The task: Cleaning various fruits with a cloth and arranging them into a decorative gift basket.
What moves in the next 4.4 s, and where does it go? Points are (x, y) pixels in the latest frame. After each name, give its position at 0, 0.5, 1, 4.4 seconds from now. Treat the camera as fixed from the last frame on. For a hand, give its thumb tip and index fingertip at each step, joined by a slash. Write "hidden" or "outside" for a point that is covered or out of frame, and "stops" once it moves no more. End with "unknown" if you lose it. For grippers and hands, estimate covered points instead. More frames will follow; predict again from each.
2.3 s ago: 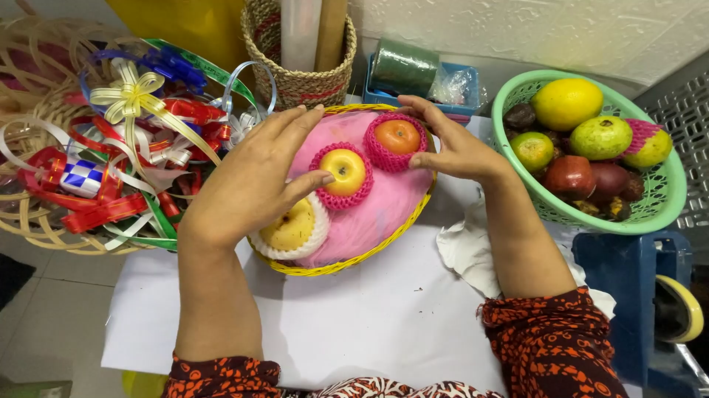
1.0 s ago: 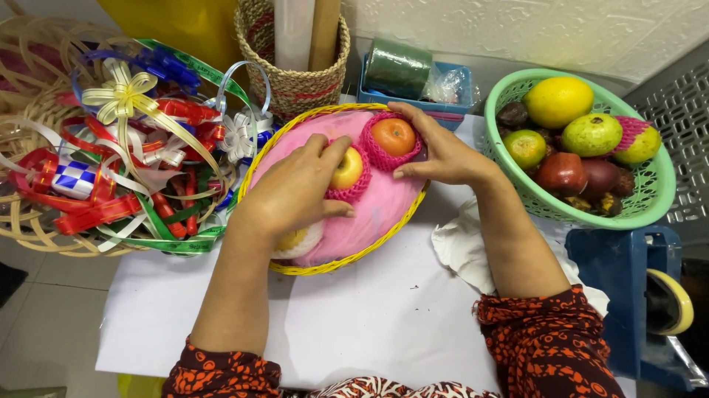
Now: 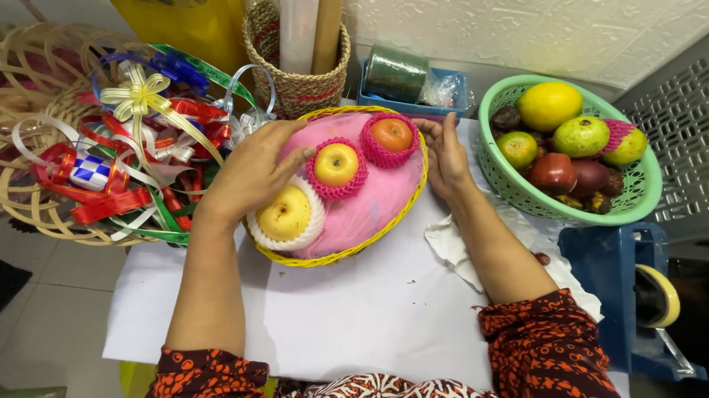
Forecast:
left hand: (312, 149)/(312, 123) (215, 143)/(265, 114) (221, 149)/(270, 132) (245, 144)/(275, 138)
right hand: (452, 114)/(410, 118) (446, 121)/(409, 124) (451, 128)/(410, 114) unknown

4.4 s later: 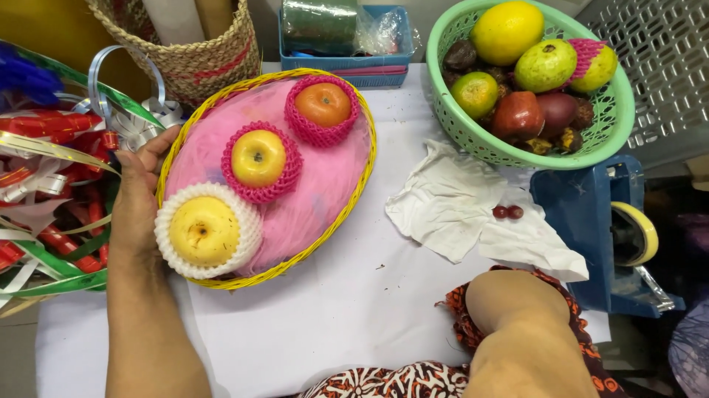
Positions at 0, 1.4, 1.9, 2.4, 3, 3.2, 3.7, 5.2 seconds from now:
white wiping tissue: (445, 205) (445, 205) (445, 205) (445, 205) (445, 205) (445, 205) (432, 220) (415, 205)
left hand: (119, 153)/(177, 130) (119, 151)/(177, 130) (120, 152)/(177, 130) (132, 149)/(137, 115) (125, 201)/(115, 79) (163, 209)/(131, 104) (200, 209)/(176, 120) (210, 213)/(185, 126)

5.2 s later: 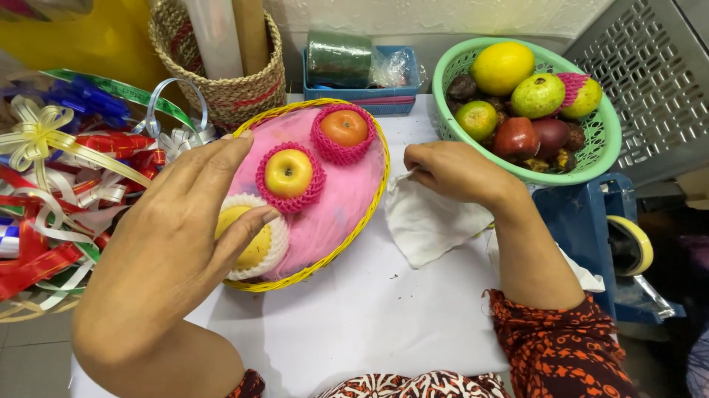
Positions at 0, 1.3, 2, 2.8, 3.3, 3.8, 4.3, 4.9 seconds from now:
white wiping tissue: (430, 219) (401, 203) (552, 117) (560, 115) (592, 115) (464, 142) (371, 157) (394, 163)
dark red apple: (551, 136) (551, 136) hidden hidden (568, 116) (439, 139) (375, 141) (378, 155)
left hand: (266, 213)/(250, 141) (414, 289)/(416, 208) (328, 294)/(323, 191) (350, 259)/(338, 184) (377, 237)/(376, 172) (400, 176)/(401, 133) (390, 189)/(381, 135) (395, 190)/(400, 148)
right hand: (419, 179)/(420, 175) (410, 250)/(425, 214) (587, 105)/(584, 99) (532, 157)/(561, 105) (558, 146)/(590, 108) (458, 155)/(451, 89) (373, 144)/(372, 144) (403, 126)/(411, 158)

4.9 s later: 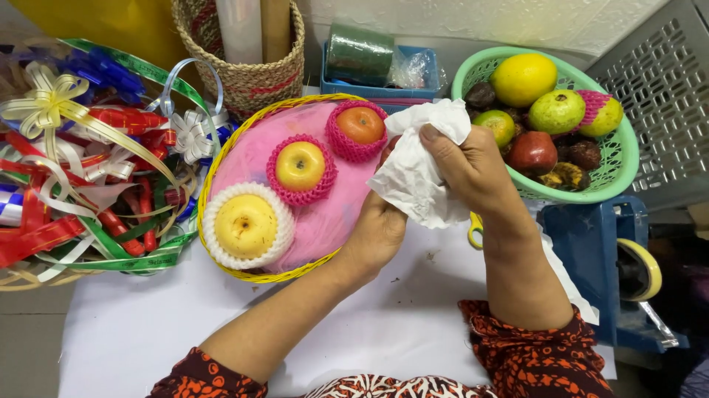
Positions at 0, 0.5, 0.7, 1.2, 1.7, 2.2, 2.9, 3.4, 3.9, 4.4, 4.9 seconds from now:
white wiping tissue: (419, 164) (434, 157) (439, 150) (620, 108) (691, 94) (596, 95) (455, 183) (444, 203) (447, 200) (451, 211) (450, 207)
dark red apple: (399, 155) (467, 138) (496, 130) (570, 112) (603, 64) (635, 18) (434, 177) (424, 201) (423, 201) (432, 203) (428, 209)
left hand: (412, 192)/(418, 150) (408, 175)/(421, 141) (405, 167)/(420, 136) (435, 215)/(454, 188) (496, 307)/(512, 302) (462, 264)/(506, 302) (418, 209)/(430, 194) (427, 206)/(423, 197) (427, 206)/(424, 188) (432, 208)/(432, 197) (438, 214)/(429, 195)
right hand: (426, 128)/(430, 161) (442, 112)/(428, 134) (444, 126)/(426, 140) (523, 155)/(604, 95) (534, 86)/(673, 48) (507, 85)/(626, 47) (449, 169)/(446, 172) (457, 178)/(439, 195) (437, 190)/(429, 188) (454, 185)/(442, 189) (443, 201)/(429, 190)

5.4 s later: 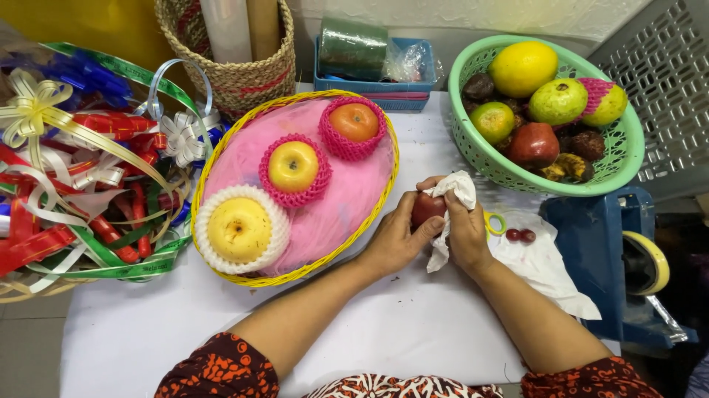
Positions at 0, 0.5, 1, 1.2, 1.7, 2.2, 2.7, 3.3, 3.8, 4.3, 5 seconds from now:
left hand: (442, 219)/(429, 206) (439, 217)/(429, 203) (443, 222)/(430, 207) (438, 219)/(428, 208) (427, 206)/(420, 193) (420, 199)/(426, 189) (423, 201)/(428, 192) (423, 200)/(426, 188) (425, 202)/(424, 190) (432, 207)/(425, 191) (427, 203)/(423, 196)
right hand: (450, 190)/(426, 190) (449, 184)/(433, 190) (438, 193)/(422, 195) (446, 183)/(422, 190) (432, 180)/(419, 190) (430, 167)/(418, 184) (454, 166)/(444, 181) (452, 169)/(429, 180) (442, 175)/(416, 187) (463, 181)/(411, 197) (439, 191)/(417, 184)

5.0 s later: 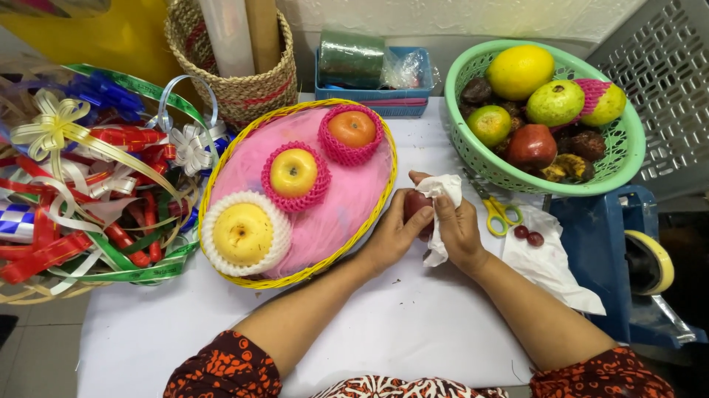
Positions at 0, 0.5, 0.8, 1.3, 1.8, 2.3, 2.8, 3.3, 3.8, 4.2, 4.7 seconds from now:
white wiping tissue: (441, 207) (443, 211) (429, 215) (443, 215) (423, 217) (432, 215) (429, 207) (449, 203) (440, 206) (452, 191) (424, 213)
dark red apple: (419, 211) (423, 215) (413, 207) (423, 217) (416, 210) (421, 212) (414, 203) (430, 215) (424, 220) (435, 216) (416, 221)
left hand: (427, 206)/(424, 200) (431, 210)/(430, 206) (421, 200)/(425, 199) (433, 208)/(428, 218) (417, 193)/(424, 211) (430, 202)/(432, 213) (422, 198)/(423, 207) (430, 207)/(433, 211) (436, 211)/(431, 207) (428, 206)/(437, 210) (409, 197)/(422, 205)
right hand: (436, 194)/(415, 188) (440, 186)/(414, 202) (429, 207)/(419, 189) (445, 190)/(416, 198) (409, 232)/(426, 183) (451, 202)/(422, 188) (435, 205)/(435, 193) (449, 186)/(441, 185) (446, 191)/(440, 189) (450, 172)/(440, 176) (434, 208)/(435, 198)

